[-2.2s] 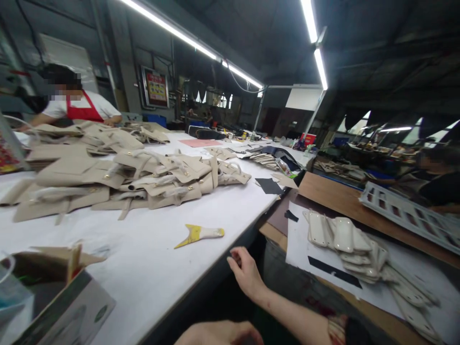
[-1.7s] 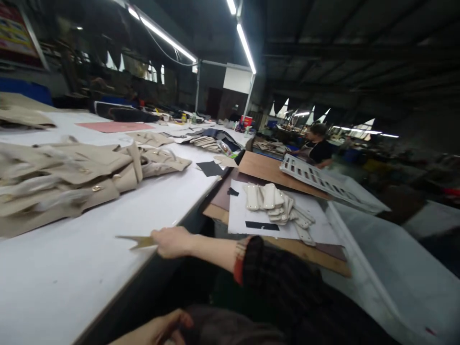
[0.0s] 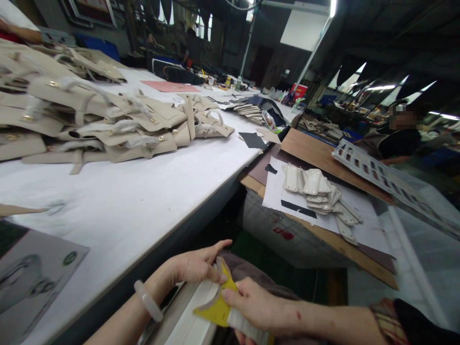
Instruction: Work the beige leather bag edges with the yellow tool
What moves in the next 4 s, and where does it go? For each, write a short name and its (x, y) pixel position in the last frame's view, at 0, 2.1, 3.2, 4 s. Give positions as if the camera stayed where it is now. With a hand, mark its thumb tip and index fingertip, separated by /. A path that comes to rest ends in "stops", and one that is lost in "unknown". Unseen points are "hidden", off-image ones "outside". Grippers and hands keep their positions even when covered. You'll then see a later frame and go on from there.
yellow forked tool with white handle: (227, 309) (208, 254) (220, 244) (224, 250)
beige leather handbag: (187, 318) (197, 324) hidden (189, 340)
left hand: (227, 283)/(231, 243) (207, 267)/(211, 279) unknown
right hand: (224, 292)/(223, 313) (207, 261)/(206, 261) (196, 258)/(208, 244) (199, 260)/(214, 250)

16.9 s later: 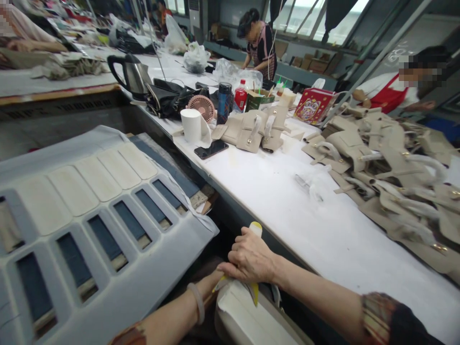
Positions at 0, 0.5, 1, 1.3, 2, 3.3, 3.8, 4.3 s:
yellow forked tool with white handle: (249, 265) (245, 263) (244, 263) (246, 266) (257, 290) outside (221, 344) (223, 343)
beige leather handbag: hidden hidden hidden (261, 326) outside (276, 344) stops
right hand: (219, 271)/(238, 265) (216, 263)/(235, 263) (216, 262)/(234, 263) (219, 257)/(237, 263) (233, 270)/(247, 284) outside (224, 329)/(201, 312) (227, 325)/(201, 319)

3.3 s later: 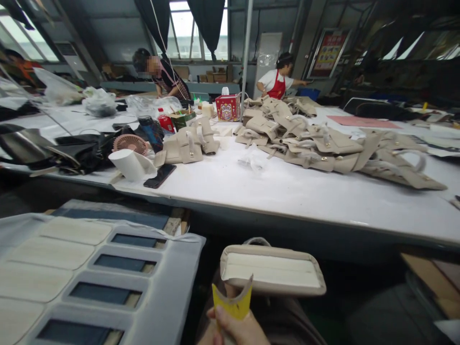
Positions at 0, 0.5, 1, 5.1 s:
yellow forked tool with white handle: (232, 312) (230, 285) (232, 280) hidden
right hand: (223, 310)/(209, 316) (224, 276)/(210, 289) (225, 272)/(210, 291) (173, 112)/(175, 105)

